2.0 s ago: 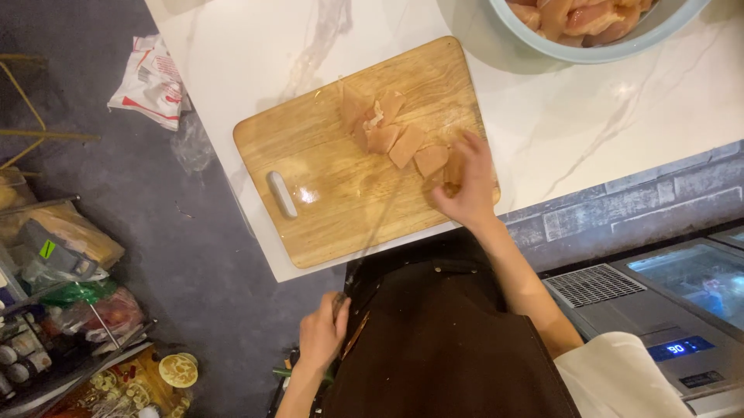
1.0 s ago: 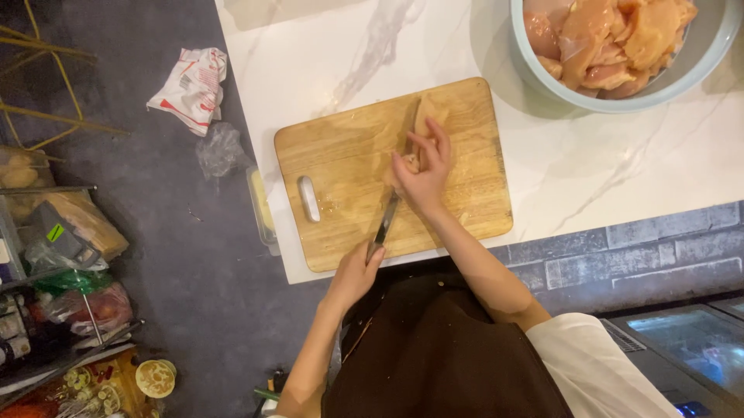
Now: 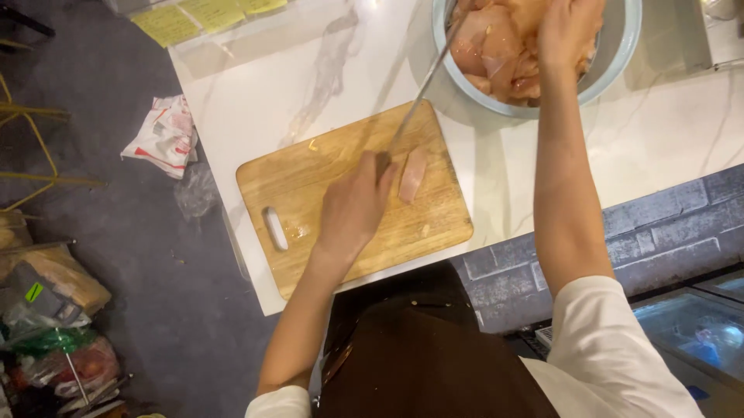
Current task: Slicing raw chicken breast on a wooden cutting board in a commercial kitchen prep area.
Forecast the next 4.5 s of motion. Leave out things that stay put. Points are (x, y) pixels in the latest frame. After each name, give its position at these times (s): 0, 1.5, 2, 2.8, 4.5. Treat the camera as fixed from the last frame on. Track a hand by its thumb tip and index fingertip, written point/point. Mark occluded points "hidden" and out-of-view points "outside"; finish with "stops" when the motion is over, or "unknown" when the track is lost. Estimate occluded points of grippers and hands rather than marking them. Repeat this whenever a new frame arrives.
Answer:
long slicing knife: (415, 104) (336, 189) (335, 197) (353, 192) (340, 193)
large raw chicken breast: (482, 44) (482, 44) (482, 44) (482, 44) (570, 2)
left hand: (393, 170)/(376, 168) (333, 265)/(332, 275) (333, 268)/(333, 275) (345, 264)/(344, 267) (338, 265)/(338, 265)

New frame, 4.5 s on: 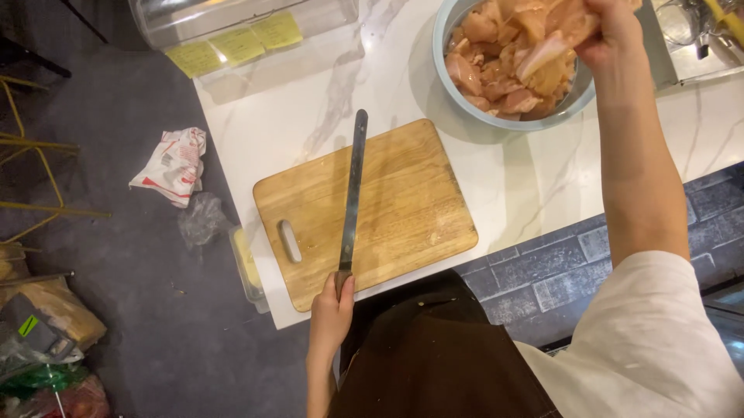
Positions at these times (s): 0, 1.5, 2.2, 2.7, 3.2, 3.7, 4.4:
long slicing knife: (351, 209) (331, 224) (368, 247) (364, 259) (378, 211) (397, 205) (405, 220)
large raw chicken breast: (556, 41) (361, 188) (357, 187) (357, 187) (357, 187) (359, 185) (366, 185)
thin chicken trimming strip: hidden (398, 181) (403, 187) (409, 193) (423, 197) (437, 202) (451, 198)
left hand: (351, 279)/(349, 280) (335, 296)/(332, 296) (359, 301)/(348, 297) (355, 312)/(344, 310) (372, 272)/(366, 272) (392, 263)/(383, 265) (399, 277)/(389, 275)
right hand: outside (385, 187)/(389, 186) (386, 197)/(392, 186) (392, 199)/(398, 189) (402, 202)/(409, 193) (421, 205)/(429, 196) (441, 196)/(450, 189)

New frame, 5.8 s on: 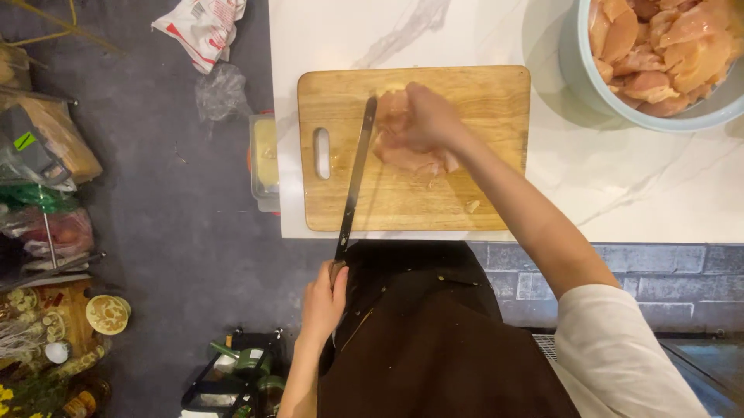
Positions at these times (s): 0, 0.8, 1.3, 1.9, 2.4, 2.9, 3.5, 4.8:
long slicing knife: (352, 195) (373, 178) (383, 166) (372, 167) (395, 169) (408, 176) (387, 193) (399, 185)
large raw chicken breast: (409, 137) (441, 117) (442, 118) (433, 150) (430, 148) (431, 147) (445, 139) (423, 133)
left hand: (344, 270)/(340, 262) (353, 256)/(348, 247) (366, 243)/(360, 238) (361, 240)/(360, 242) (389, 239)/(391, 231) (426, 249)/(429, 254) (432, 261)/(438, 262) (431, 250)/(435, 256)
right hand: (388, 148)/(404, 112) (462, 133)/(450, 120) (430, 147)/(426, 96) (416, 142)/(433, 122) (436, 150)/(436, 117) (423, 145)/(417, 106) (442, 149)/(446, 127) (407, 146)/(398, 117)

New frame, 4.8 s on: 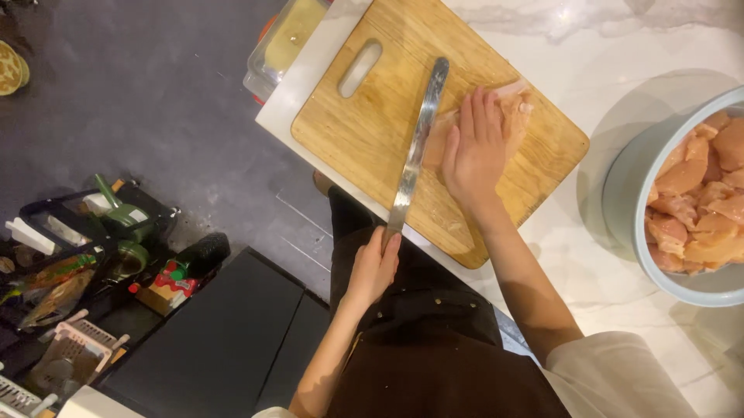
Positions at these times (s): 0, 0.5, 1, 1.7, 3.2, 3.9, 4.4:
long slicing knife: (414, 160) (429, 132) (435, 146) (415, 185) (430, 198) (446, 163) (456, 145)
large raw chicken breast: (477, 128) (479, 129) (475, 127) (466, 132) (465, 130) (461, 136) (459, 133)
left hand: (399, 237)/(396, 245) (415, 214)/(408, 215) (423, 223)/(415, 229) (397, 261)/(400, 262) (414, 268)/(410, 275) (427, 246)/(411, 238) (439, 233)/(428, 235)
right hand: (456, 128)/(469, 95) (455, 133)/(464, 101) (452, 134)/(466, 98) (477, 127)/(477, 96) (503, 117)/(514, 81) (512, 108)/(511, 85) (505, 111)/(505, 89)

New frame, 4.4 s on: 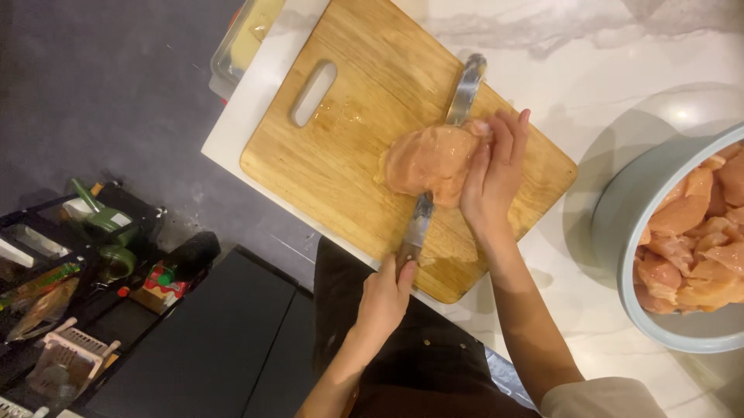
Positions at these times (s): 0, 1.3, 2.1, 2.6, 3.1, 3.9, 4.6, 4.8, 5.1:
long slicing knife: (437, 170) (445, 171) (428, 206) (432, 205) (436, 202) (460, 177) (436, 208) (449, 200) (400, 245)
left hand: (413, 265)/(402, 265) (416, 261)/(404, 266) (401, 290)/(388, 283) (401, 288)/(385, 280) (405, 285)/(390, 279) (426, 264)/(412, 265) (392, 284)/(378, 281) (405, 279)/(391, 269) (341, 319)/(327, 315)
right hand: (486, 144)/(488, 118) (486, 136)/(482, 124) (491, 141)/(505, 102) (489, 139)/(510, 98) (490, 139)/(513, 98) (484, 136)/(507, 95) stops

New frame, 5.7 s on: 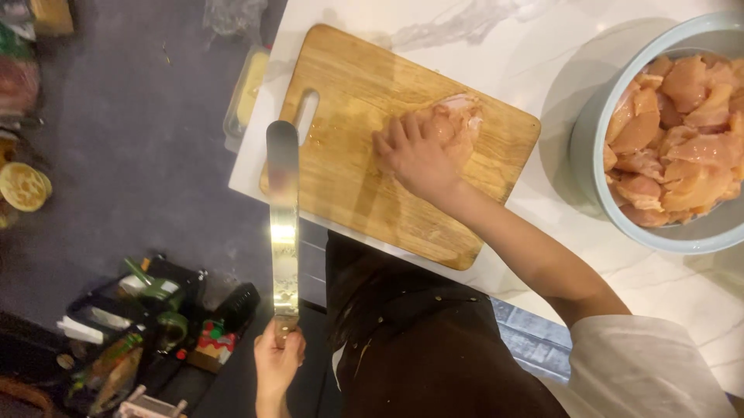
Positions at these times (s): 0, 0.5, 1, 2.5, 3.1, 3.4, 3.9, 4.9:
long slicing knife: (284, 238) (303, 153) (381, 123) (416, 183) (444, 161) (425, 178) (369, 206) (363, 189)
large raw chicken breast: (439, 139) (438, 140) (444, 144) (438, 111) stops
flat chicken breast slice: hidden hidden (484, 191) (476, 173) (473, 177) (473, 178) (466, 178) (462, 176)
left hand: (298, 328)/(299, 324) (280, 250)/(283, 248) (300, 203)/(302, 199) (362, 238)/(364, 216) (387, 218)/(381, 201) (365, 233)/(365, 214) (296, 264)/(293, 251) (292, 240)/(292, 226)
right hand: (387, 159)/(376, 129) (372, 158)/(363, 124) (484, 204)/(499, 205) (469, 148)/(480, 139) (468, 149)/(476, 146) (472, 147)/(479, 146) (473, 148)/(480, 149) (441, 189)/(479, 196)

